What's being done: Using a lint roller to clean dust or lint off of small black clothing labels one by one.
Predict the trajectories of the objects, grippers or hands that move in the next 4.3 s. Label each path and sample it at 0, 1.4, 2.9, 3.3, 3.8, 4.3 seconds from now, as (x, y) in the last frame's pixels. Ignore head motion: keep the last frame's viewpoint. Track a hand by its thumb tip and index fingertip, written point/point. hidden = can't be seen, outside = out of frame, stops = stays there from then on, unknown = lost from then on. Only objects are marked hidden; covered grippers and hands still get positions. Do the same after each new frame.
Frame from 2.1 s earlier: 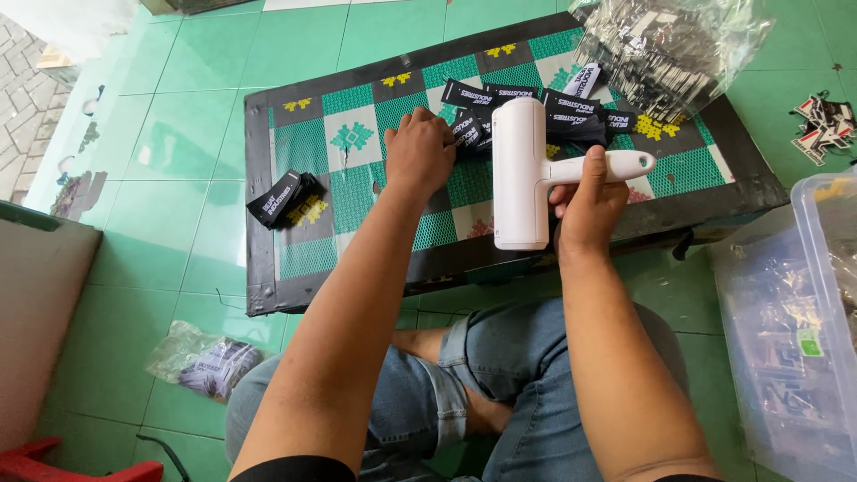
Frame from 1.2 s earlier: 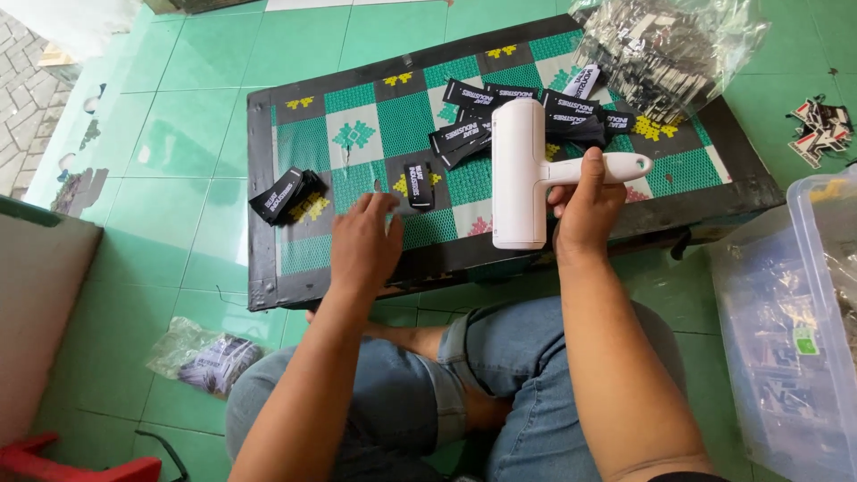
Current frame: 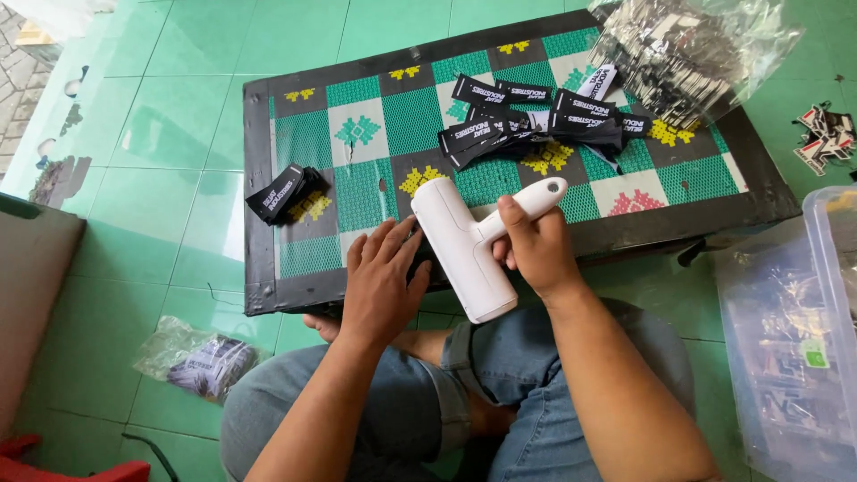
white lint roller: (477, 241) (480, 242) (499, 236) (492, 239) (480, 244) (481, 241)
right hand: (505, 197)/(497, 240) (499, 200)/(495, 246) (523, 189)/(514, 239) (512, 192)/(508, 241) (500, 199)/(494, 246) (507, 198)/(500, 240)

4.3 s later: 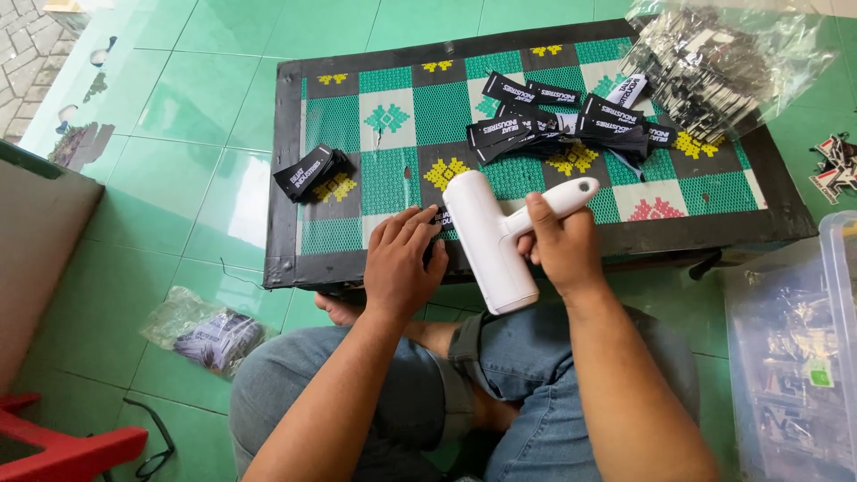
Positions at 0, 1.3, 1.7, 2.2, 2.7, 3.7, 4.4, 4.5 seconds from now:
white lint roller: (503, 234) (509, 234) (500, 232) (538, 213) (529, 227) (527, 211) (509, 226) (504, 227)
left hand: (442, 241)/(440, 230) (442, 243)/(440, 230) (442, 243)/(440, 229) (442, 243)/(440, 231) (442, 241)/(440, 227) (455, 249)/(444, 211) (469, 280)/(445, 219) (458, 284)/(447, 221)
right hand: (534, 193)/(523, 235) (539, 195)/(526, 239) (532, 195)/(515, 238) (587, 174)/(564, 209) (557, 183)/(543, 231) (579, 177)/(554, 208) (552, 188)/(532, 222) (542, 190)/(524, 223)

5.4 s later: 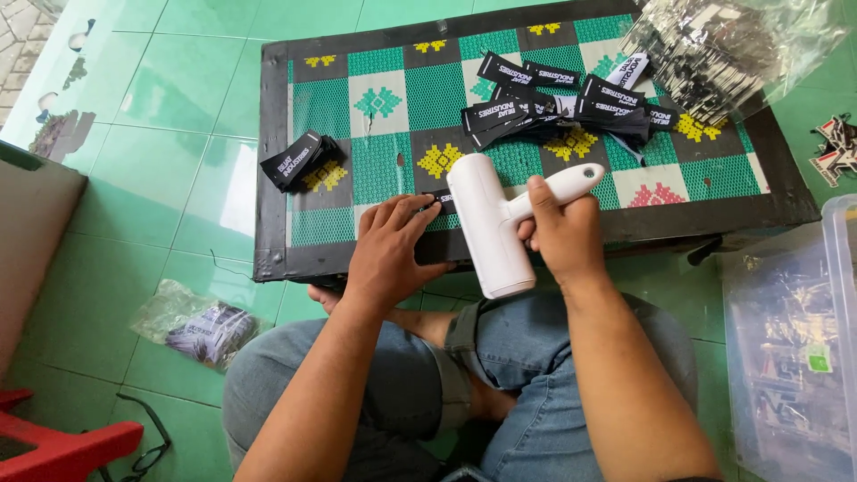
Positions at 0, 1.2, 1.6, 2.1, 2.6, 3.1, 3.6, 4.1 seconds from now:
white lint roller: (505, 218) (546, 188) (540, 190) (499, 218) (502, 219) (518, 213) (531, 197) (532, 194)
black clothing label with white back: (441, 199) (465, 252) (451, 231) (441, 206) (441, 204) (447, 202) (449, 202) (406, 208)
left hand: (447, 264)/(439, 208) (447, 267)/(449, 261) (417, 226)/(414, 202) (439, 231)/(441, 216) (437, 227)/(436, 217) (435, 227)/(435, 220) (435, 228)/(433, 220) (412, 223)/(412, 218)
right hand: (536, 177)/(523, 224) (601, 152)/(575, 183) (593, 154)/(572, 182) (531, 177)/(517, 221) (536, 176)/(518, 221) (554, 170)/(536, 221) (582, 158)/(561, 190) (582, 158)/(563, 183)

